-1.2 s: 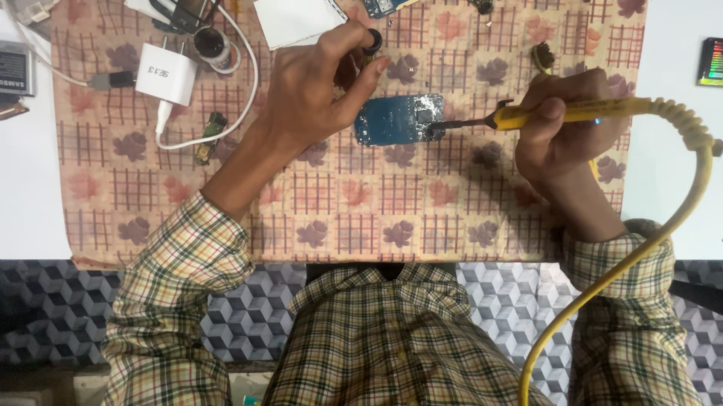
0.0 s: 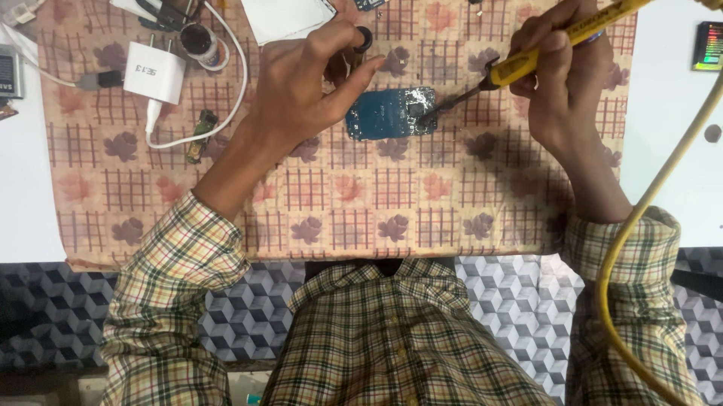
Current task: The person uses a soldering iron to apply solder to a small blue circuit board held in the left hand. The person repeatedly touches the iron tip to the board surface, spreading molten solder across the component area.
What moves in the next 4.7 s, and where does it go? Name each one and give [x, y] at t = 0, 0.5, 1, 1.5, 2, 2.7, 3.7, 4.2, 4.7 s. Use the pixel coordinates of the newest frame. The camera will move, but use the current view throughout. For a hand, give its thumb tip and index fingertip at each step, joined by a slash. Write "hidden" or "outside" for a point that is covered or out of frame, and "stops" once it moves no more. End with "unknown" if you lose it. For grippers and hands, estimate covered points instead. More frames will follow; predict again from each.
yellow soldering iron: [542, 52] [539, 56] [551, 42] [540, 75] [540, 79] [541, 72] [561, 64] [541, 57] [553, 65]
left hand: [377, 61]/[349, 36] [376, 57]/[359, 31] [380, 65]/[369, 35] [379, 56]/[366, 29] [380, 61]/[368, 32] [380, 62]/[371, 34] [405, 296]/[422, 310] [415, 309]/[433, 318] [411, 321]/[430, 326]
right hand: [559, 40]/[534, 42] [532, 45]/[520, 40] [506, 85]/[486, 64] [497, 121]/[467, 80] [505, 117]/[471, 88] [501, 109]/[468, 84] [512, 102]/[493, 72] [497, 104]/[475, 72] [494, 110]/[474, 82]

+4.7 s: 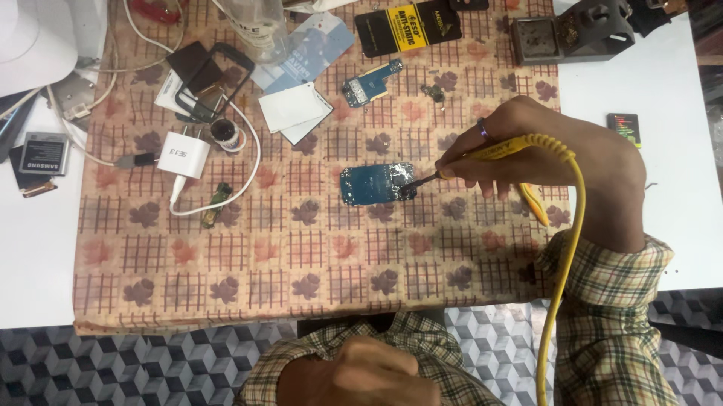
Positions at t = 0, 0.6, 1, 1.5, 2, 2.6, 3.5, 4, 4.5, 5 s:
small black and green screwdriver: hidden hidden [347, 105] [321, 119] [331, 128] [335, 131] [335, 131] [334, 134] stops
left hand: [410, 379]/[429, 379] [415, 345]/[435, 335] [349, 112]/[369, 89] [322, 106]/[324, 96] [334, 123]/[333, 117] [342, 135]/[342, 118] [340, 131]/[334, 93] [332, 126]/[324, 99] [327, 119]/[321, 95] [331, 123]/[319, 102]

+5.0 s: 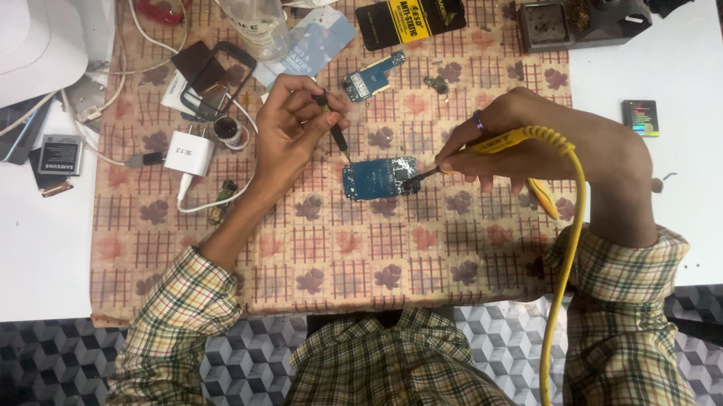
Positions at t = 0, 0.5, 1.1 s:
right hand: [454, 176]/[441, 156] [459, 180]/[481, 170] [495, 172]/[461, 149]

